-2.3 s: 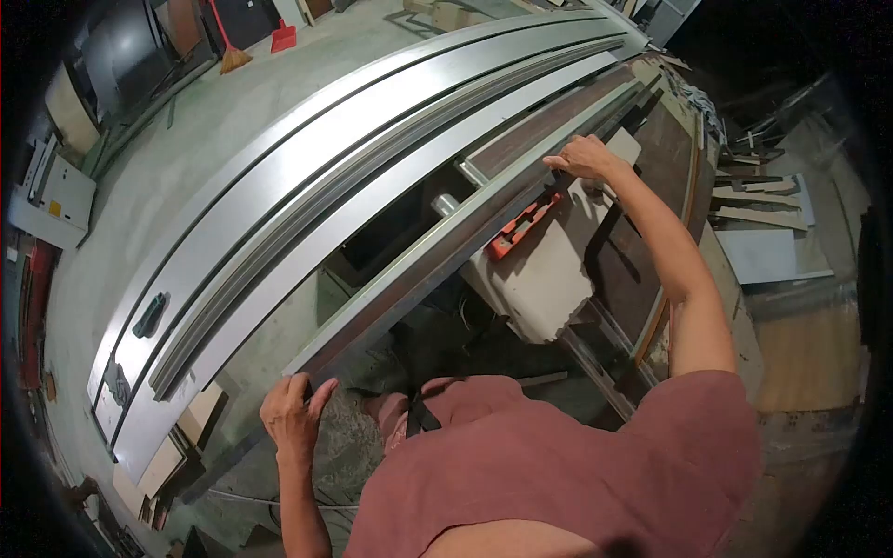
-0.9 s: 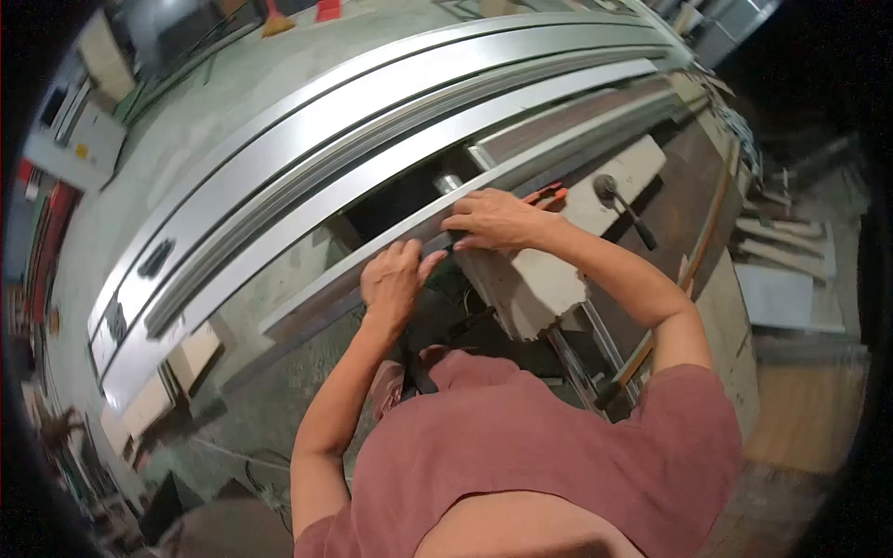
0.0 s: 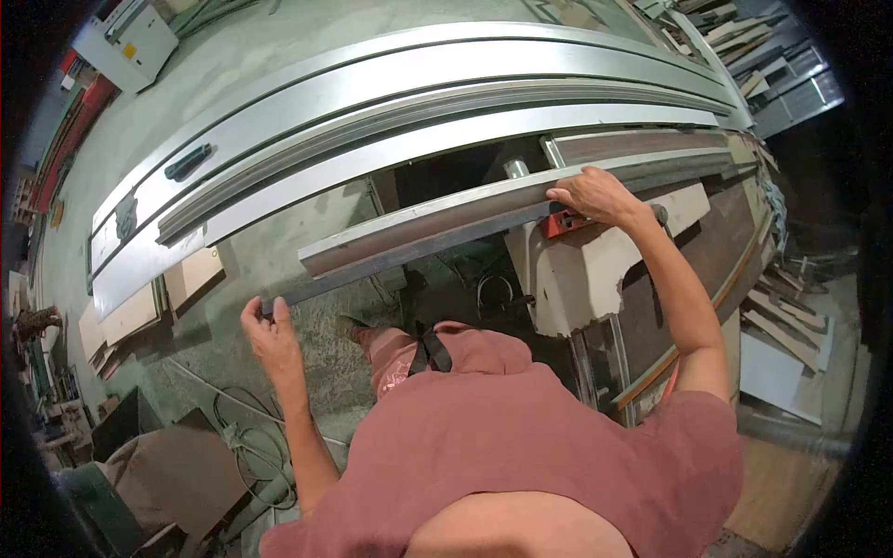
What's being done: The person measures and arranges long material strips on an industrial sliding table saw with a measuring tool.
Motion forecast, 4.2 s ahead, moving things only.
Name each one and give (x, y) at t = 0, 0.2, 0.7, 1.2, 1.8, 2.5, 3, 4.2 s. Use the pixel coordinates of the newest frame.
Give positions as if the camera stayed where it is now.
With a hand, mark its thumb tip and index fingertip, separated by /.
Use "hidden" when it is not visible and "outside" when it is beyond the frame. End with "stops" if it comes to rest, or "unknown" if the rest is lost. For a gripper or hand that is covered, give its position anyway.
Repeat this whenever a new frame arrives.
long dark grey strip: (513, 219) (541, 208) (590, 193) (623, 191) (663, 186) (691, 175) (724, 194) (721, 264)
left hand: (275, 300)/(254, 299) (319, 305)/(290, 295) (435, 283)/(391, 256) (525, 258)/(488, 219) (580, 218)/(560, 205) (417, 246)/(429, 238) (404, 244)/(421, 238) (165, 251)/(167, 242)
right hand: (551, 193)/(569, 198) (577, 184)/(592, 193) (637, 173)/(653, 188) (637, 185)/(635, 173) (638, 193)/(633, 180) (673, 185)/(667, 172) (714, 225)/(710, 215) (594, 415)/(609, 396)

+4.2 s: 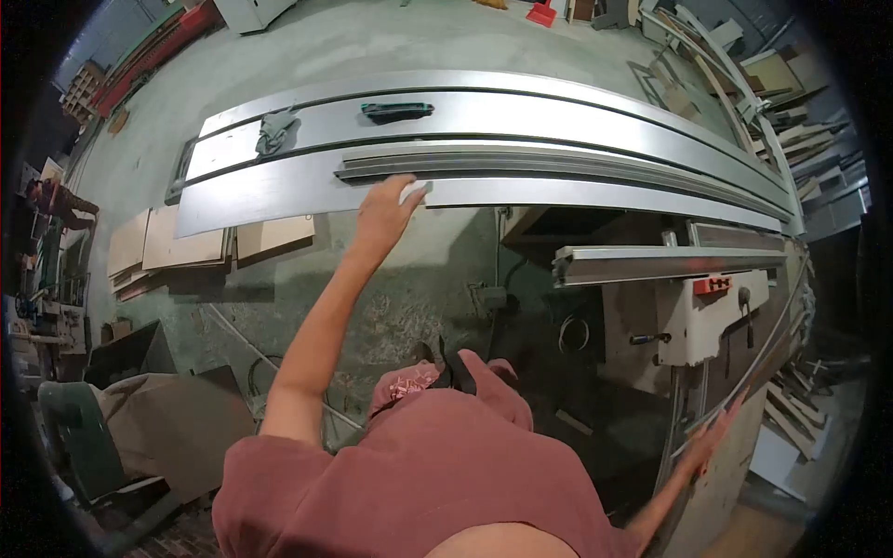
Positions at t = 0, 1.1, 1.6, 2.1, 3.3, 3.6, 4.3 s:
long dark grey strip: (772, 342) (755, 365) stops
long dark grey strip: hidden hidden (586, 172) (603, 166) (294, 271) (306, 285) (273, 326)
left hand: (422, 189)/(414, 181) (431, 166)/(428, 151) (432, 173)/(428, 159) (436, 169)/(444, 152) (140, 336)/(134, 323) (149, 348)/(146, 335) (139, 341)/(136, 325)
right hand: (705, 423)/(718, 408) (542, 442)/(556, 430) (556, 382)/(564, 367) (534, 373)/(534, 361) (390, 238)/(378, 233) (309, 282)/(307, 275) (256, 331)/(257, 325)

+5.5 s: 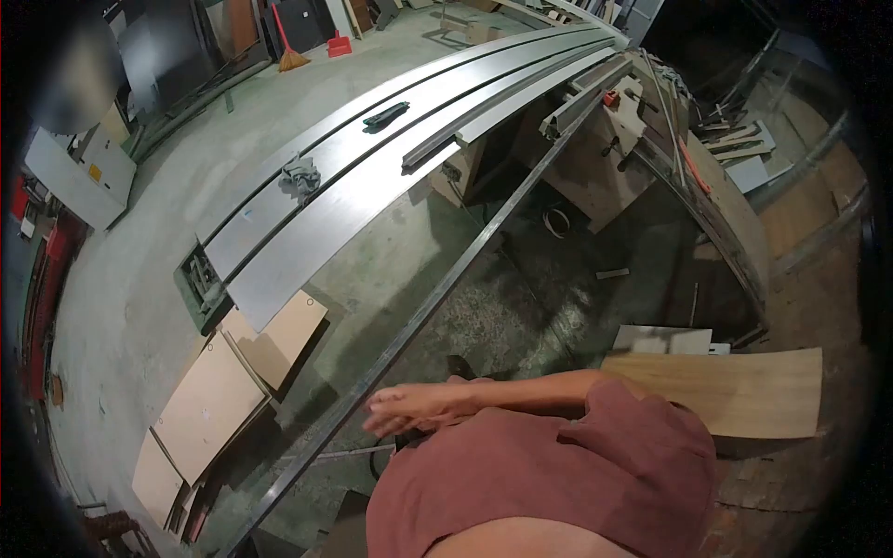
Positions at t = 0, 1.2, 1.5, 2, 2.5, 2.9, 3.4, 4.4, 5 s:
long dark grey strip: (426, 310) (430, 303) (423, 298) (429, 306) (407, 279) (427, 247) (444, 198) (511, 146) (551, 125)
left hand: outside (191, 554)/(192, 546) (170, 541)/(173, 532) (160, 521)/(166, 514) (134, 499)/(141, 493) (129, 471)/(136, 459) (135, 407)/(144, 396) (188, 344)/(202, 332) (238, 295)/(253, 283)
right hand: (378, 400)/(370, 407) (439, 302)/(430, 283) (432, 293)/(426, 275) (434, 303)/(428, 286) (415, 274)/(411, 256) (445, 230)/(439, 214) (483, 172)/(485, 167) (545, 123)/(553, 129) (571, 103)/(576, 111)

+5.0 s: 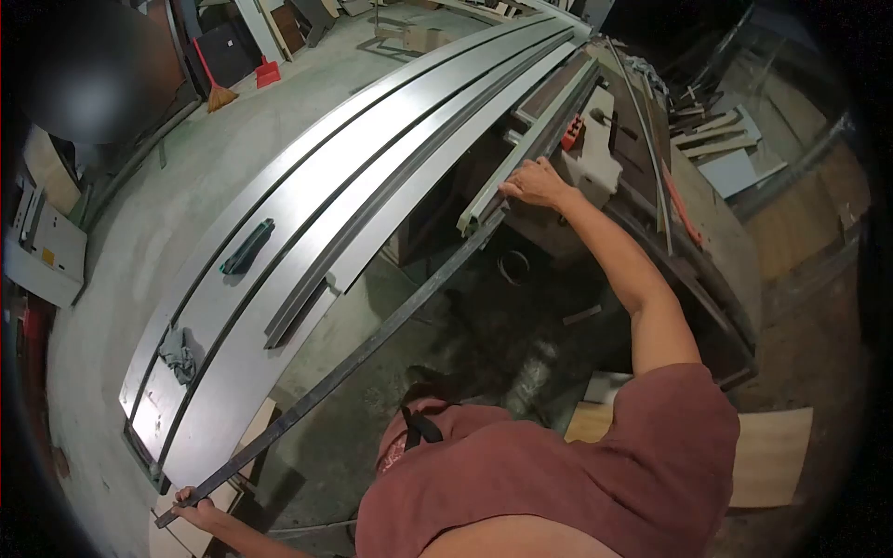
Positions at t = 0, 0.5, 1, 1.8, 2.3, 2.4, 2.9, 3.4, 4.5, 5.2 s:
long dark grey strip: (460, 258) (490, 192) (539, 146) (563, 132) (552, 152) (549, 156) (551, 152) (572, 128) (595, 93) (607, 78)
left hand: (170, 513)/(176, 500) (186, 498)/(196, 482) (244, 458)/(253, 443) (400, 375)/(413, 355) (437, 306)/(426, 306) (450, 291)/(434, 294) (483, 244)/(469, 243) (452, 296)/(435, 305) (560, 156)/(544, 156) (574, 112)/(565, 138)
right hand: (503, 186)/(514, 191) (523, 154)/(534, 162) (554, 121)/(564, 126) (570, 93)/(577, 97) (562, 83)/(560, 80) (554, 107)/(548, 101) (535, 180)/(525, 170) (549, 158)/(542, 149) (582, 114)/(575, 108) (579, 112)/(570, 109)

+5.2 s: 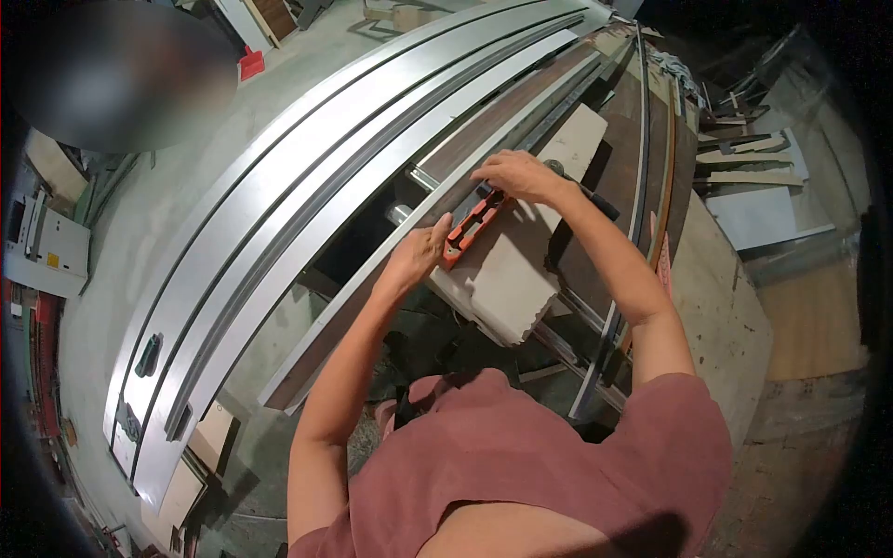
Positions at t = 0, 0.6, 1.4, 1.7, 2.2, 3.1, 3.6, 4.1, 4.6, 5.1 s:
long dark grey strip: (539, 131) (560, 114) (656, 171) (644, 199) (637, 209) stops
long dark grey strip: hidden hidden hidden hidden hidden (219, 313) (235, 290) (241, 281) (172, 391) (173, 546)
left hand: (449, 215)/(439, 252) (486, 176)/(482, 213) (241, 322)/(289, 291) (166, 408)/(188, 371) (186, 408)/(168, 401) (189, 397)/(178, 386) (192, 394)/(181, 390) (189, 397)/(178, 388) (163, 443)/(153, 437) outside/(167, 553)
right hand: (492, 187)/(476, 180) (522, 164)/(507, 160) (662, 186)/(652, 183) (636, 284)/(627, 278) (500, 414)/(485, 389) (397, 531)/(393, 517) (411, 523)/(409, 510) (418, 522)/(417, 508) (364, 517)/(345, 508) (220, 426)/(187, 427)

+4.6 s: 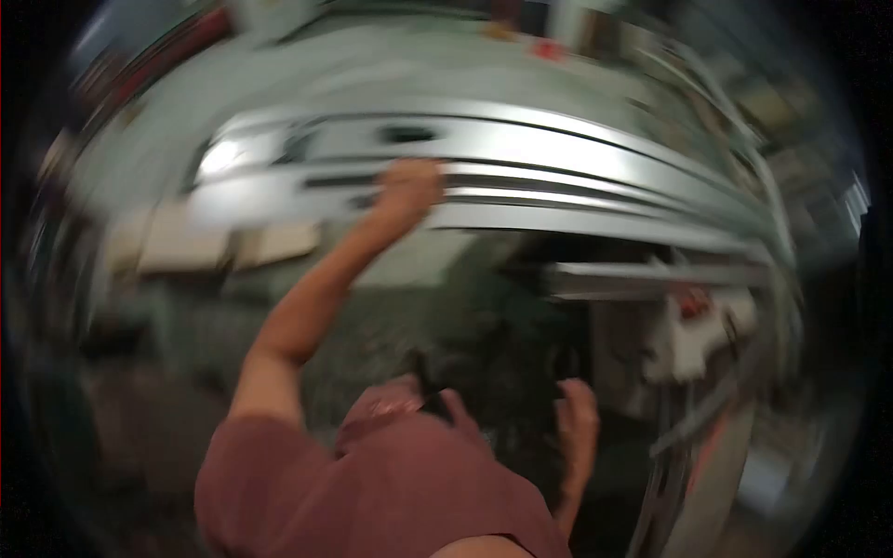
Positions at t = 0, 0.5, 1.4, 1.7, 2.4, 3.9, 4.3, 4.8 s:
long dark grey strip: (558, 190) (383, 263) (253, 243) (304, 268) (298, 282) (244, 311) (273, 303) (307, 290)
left hand: (435, 194)/(431, 178) (266, 283)/(258, 261) (167, 275)/(166, 256) (153, 317)/(151, 303) (157, 336)/(154, 328) (115, 304)/(113, 296) (131, 290)/(129, 280) (145, 281)/(141, 271)
right hand: (563, 404)/(566, 385) (552, 247)/(552, 219) (202, 262)/(191, 243) (404, 264)/(435, 271) (315, 269)/(321, 269) (245, 323)/(263, 305) (292, 319)/(315, 303) (329, 305)/(345, 287)

